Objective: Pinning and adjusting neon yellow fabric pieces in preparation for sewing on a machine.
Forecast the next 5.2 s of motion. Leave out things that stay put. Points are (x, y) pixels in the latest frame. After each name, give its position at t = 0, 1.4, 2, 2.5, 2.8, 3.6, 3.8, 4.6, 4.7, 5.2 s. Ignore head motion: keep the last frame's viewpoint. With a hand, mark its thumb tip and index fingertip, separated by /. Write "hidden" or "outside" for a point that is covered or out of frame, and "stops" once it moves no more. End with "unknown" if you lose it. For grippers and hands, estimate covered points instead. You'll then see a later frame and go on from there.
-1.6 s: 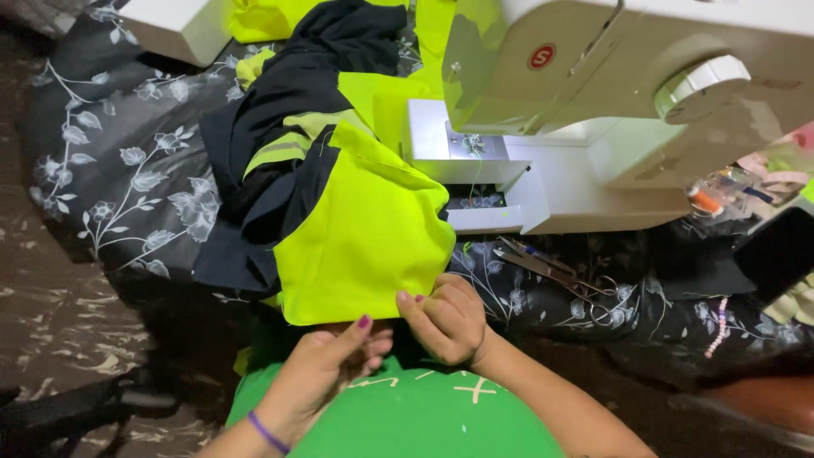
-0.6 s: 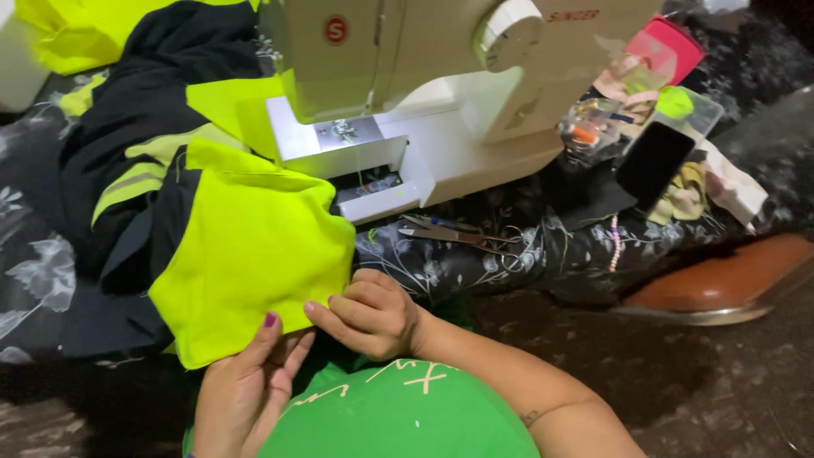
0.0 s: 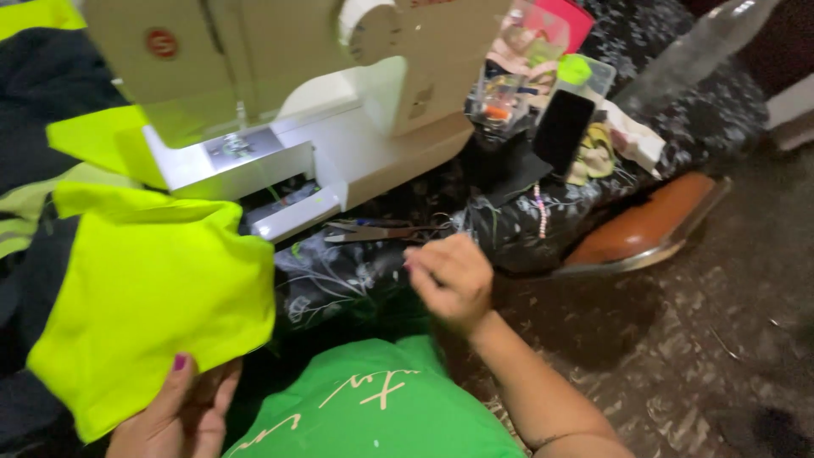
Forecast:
neon yellow and navy garment: (142, 286) (138, 285) (139, 288) (140, 280) (142, 284) (125, 279) (122, 279) (118, 283) (119, 283) (125, 281)
left hand: (191, 359)/(143, 324) (194, 347)/(194, 322) (200, 349)/(191, 318) (200, 350)/(197, 319) (199, 355)/(204, 327) (195, 353)/(203, 326) (189, 359)/(194, 322) (189, 360)/(194, 333) (191, 359)/(189, 327) (168, 363)/(190, 338)
right hand: (413, 260)/(409, 256) (480, 112)/(488, 119) (472, 119)/(475, 120) (489, 105)/(484, 90) (502, 74)/(510, 70) (225, 355)/(215, 357) (228, 347)/(221, 354) (204, 358)/(233, 369) (200, 360)/(226, 368) (216, 346)/(206, 348)

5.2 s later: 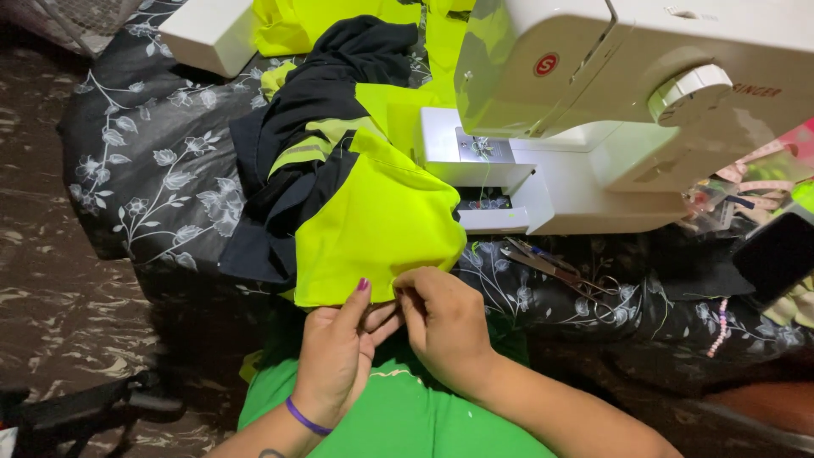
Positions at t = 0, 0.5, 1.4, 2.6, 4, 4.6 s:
neon yellow and navy garment: (370, 210) (372, 209) (371, 207) (368, 212) (305, 214) (299, 215)
dark-headed sewing pin: hidden hidden (410, 260) (298, 305) stops
left hand: (366, 284)/(379, 273) (371, 282)/(389, 262) (376, 286)/(404, 272) (332, 290)/(364, 268) (248, 287)/(274, 260) (281, 282)/(283, 311)
right hand: (406, 290)/(400, 287) (409, 276)/(401, 273) (405, 281)/(402, 266) (415, 315)/(441, 293) (356, 153)/(382, 181) (341, 160)/(354, 120)

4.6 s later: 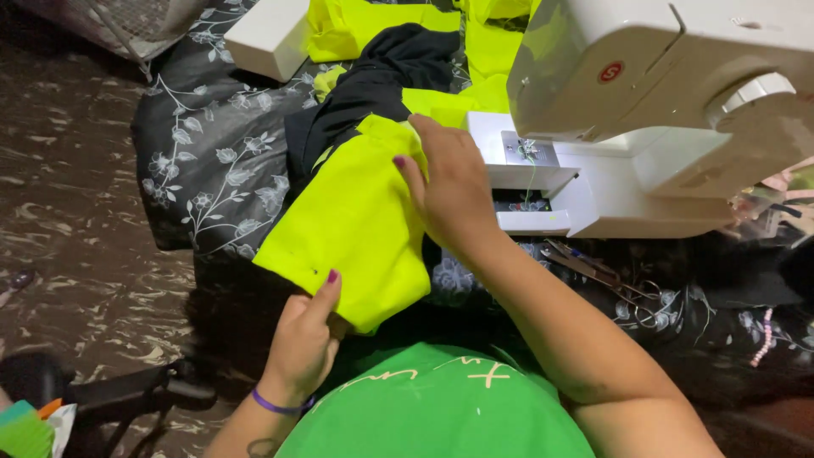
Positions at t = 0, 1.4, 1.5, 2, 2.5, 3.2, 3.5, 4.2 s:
neon yellow and navy garment: (356, 214) (389, 213) (387, 214) (390, 219) (393, 220) (402, 228) stops
left hand: (338, 276)/(338, 304) (396, 309)/(390, 308) (384, 318)/(379, 299) (381, 316)/(370, 351) (412, 339)/(415, 318) (422, 340)/(421, 324) (393, 347)/(374, 339) (398, 343)/(400, 340)
right hand: (397, 162)/(410, 125) (450, 309)/(461, 285) (450, 306)/(457, 289) (453, 294)/(455, 293) (437, 274)/(445, 269) (466, 289)/(450, 263) (468, 284)/(452, 258) (468, 282)/(449, 254)

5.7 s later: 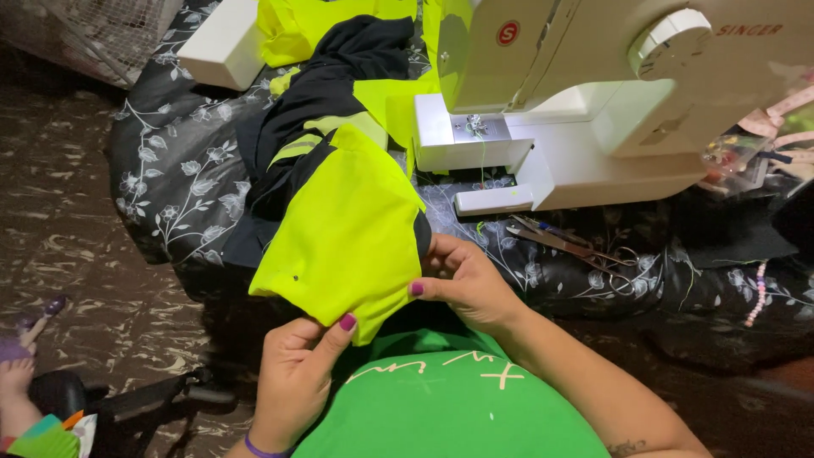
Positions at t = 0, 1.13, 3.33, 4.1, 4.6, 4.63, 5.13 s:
left hand: (353, 323)/(336, 361) (343, 292)/(335, 344) (355, 321)/(341, 278) (375, 302)/(378, 262) stops
right hand: (407, 289)/(399, 260) (384, 350)/(367, 330) (685, 183)/(680, 164) (670, 170)/(681, 157) (689, 223)/(700, 212) (692, 227)/(703, 217) (734, 252)/(741, 245)

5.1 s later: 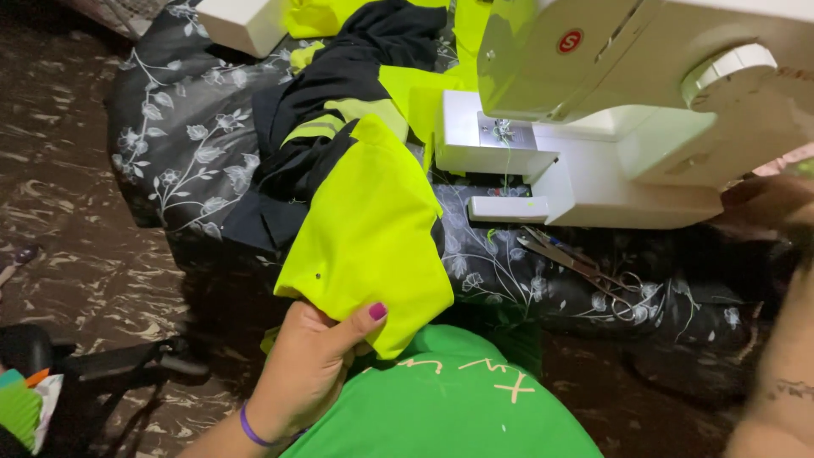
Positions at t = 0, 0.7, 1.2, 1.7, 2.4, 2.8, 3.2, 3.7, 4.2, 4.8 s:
silver sewing pin: hidden hidden (421, 326) (407, 309) (417, 307) (420, 311) (421, 312) (420, 318) (415, 312) hidden
left hand: (380, 310)/(384, 269) (382, 308)/(389, 276) (390, 306)/(398, 285) (399, 310)/(407, 295) (371, 297)/(365, 336) (376, 299)/(355, 343) (379, 300)/(352, 340) (390, 299)/(412, 315) (359, 290)/(406, 290) (382, 298)/(398, 306)
right hand: (733, 296)/(740, 289) (780, 285)/(778, 281) (448, 368)/(447, 365) (411, 335)/(425, 342) (433, 319)/(425, 327) (434, 315)/(434, 327) (426, 315)/(435, 319) (425, 323)/(431, 329) (412, 321)/(424, 311) (416, 315)/(426, 324)

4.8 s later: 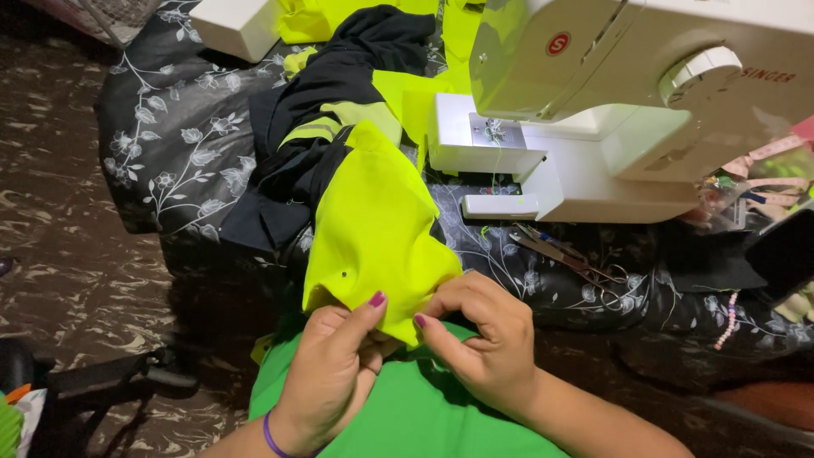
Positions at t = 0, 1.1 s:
left hand: (384, 297)/(400, 305) (410, 362)/(424, 304)

